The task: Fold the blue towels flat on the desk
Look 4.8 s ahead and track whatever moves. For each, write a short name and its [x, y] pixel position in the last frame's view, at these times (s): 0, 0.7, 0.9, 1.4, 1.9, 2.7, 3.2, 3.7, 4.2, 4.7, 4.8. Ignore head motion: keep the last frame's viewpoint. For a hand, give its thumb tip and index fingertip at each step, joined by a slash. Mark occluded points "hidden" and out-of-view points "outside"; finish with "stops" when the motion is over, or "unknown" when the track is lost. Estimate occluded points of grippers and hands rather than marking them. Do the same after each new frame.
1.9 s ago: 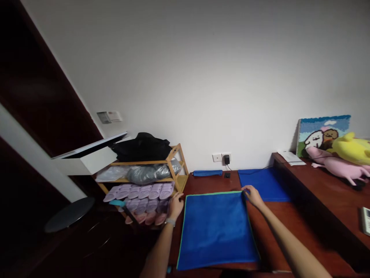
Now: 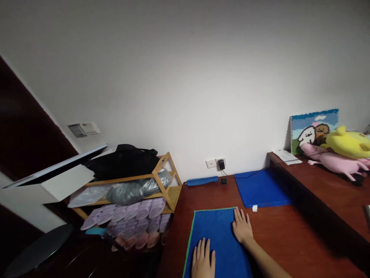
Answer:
left hand: [210, 253]/[210, 239] [209, 222]/[207, 212] [204, 217]/[202, 209] [204, 213]/[202, 205] [229, 215]/[228, 207] [202, 216]/[197, 208] [201, 213]/[197, 205] [221, 224]/[217, 214] [204, 228]/[199, 218] [207, 224]/[203, 215] [218, 225]/[216, 214]
right hand: [235, 222]/[235, 210] [231, 219]/[232, 208] [229, 214]/[231, 203] [229, 210]/[231, 201] [231, 212]/[231, 202] [232, 216]/[234, 206] [231, 213]/[231, 203] [232, 213]/[232, 203] [232, 222]/[233, 211] stops

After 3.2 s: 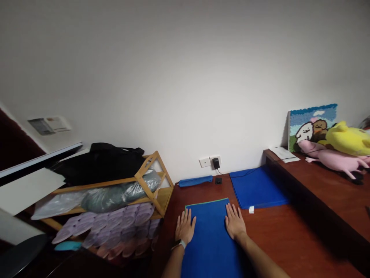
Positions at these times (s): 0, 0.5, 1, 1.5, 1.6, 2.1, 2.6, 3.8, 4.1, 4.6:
left hand: [194, 217]/[190, 209] [216, 230]/[211, 218] [197, 234]/[191, 223] [200, 231]/[196, 220] [213, 231]/[210, 218] [194, 244]/[189, 231] [194, 242]/[188, 229] [189, 268]/[185, 250] [233, 273]/[230, 250] outside/[179, 269]
right hand: [226, 217]/[227, 206] [227, 217]/[227, 205] [227, 227]/[229, 214] [228, 228]/[229, 215] [228, 227]/[229, 215] [228, 227]/[229, 214] [230, 243]/[231, 228] [232, 268]/[232, 247] [233, 272]/[229, 250] [232, 270]/[233, 248]

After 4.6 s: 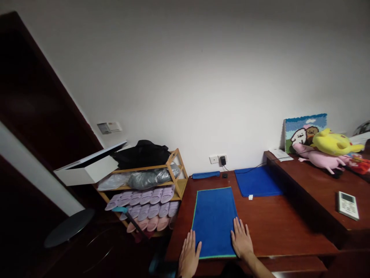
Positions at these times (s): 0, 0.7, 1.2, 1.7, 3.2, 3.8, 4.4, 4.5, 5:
left hand: [199, 243]/[194, 231] [195, 244]/[193, 232] [188, 241]/[185, 230] [210, 238]/[208, 226] [209, 241]/[207, 228] [233, 227]/[232, 215] [194, 237]/[190, 226] [195, 238]/[191, 227] [229, 221]/[228, 209]
right hand: [232, 231]/[233, 220] [234, 245]/[234, 231] [225, 261]/[224, 246] [232, 217]/[227, 209] [235, 228]/[236, 218] [235, 226]/[235, 215] [236, 226]/[237, 215] [237, 226]/[239, 215] [235, 214]/[236, 205]

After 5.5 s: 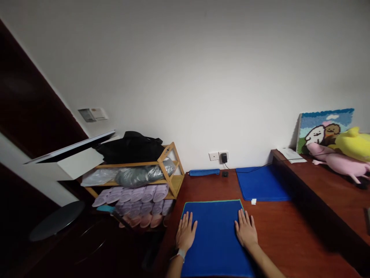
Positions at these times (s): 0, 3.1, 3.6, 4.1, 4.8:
blue towel with green trim: [214, 234] [214, 234] [202, 243] [197, 250] hidden
blue towel with white tag: [262, 184] [291, 252] [300, 260] stops
left hand: [196, 222]/[191, 212] [184, 247]/[186, 232] [171, 275]/[176, 254] [144, 268]/[155, 258] outside
right hand: [236, 221]/[238, 211] [266, 277]/[263, 257] outside/[235, 267] [242, 255]/[235, 254] outside

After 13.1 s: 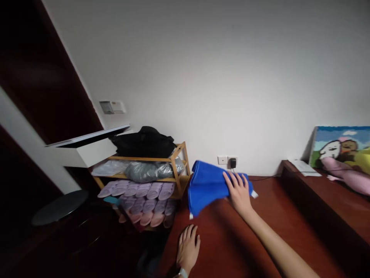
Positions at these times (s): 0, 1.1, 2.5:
blue towel with white tag: [217, 186] [209, 185] [232, 233]
left hand: [195, 237]/[197, 227] [196, 239]/[198, 228] [196, 239]/[200, 234]
right hand: [226, 195]/[224, 176] [216, 200]/[214, 195] [241, 259]/[237, 253]

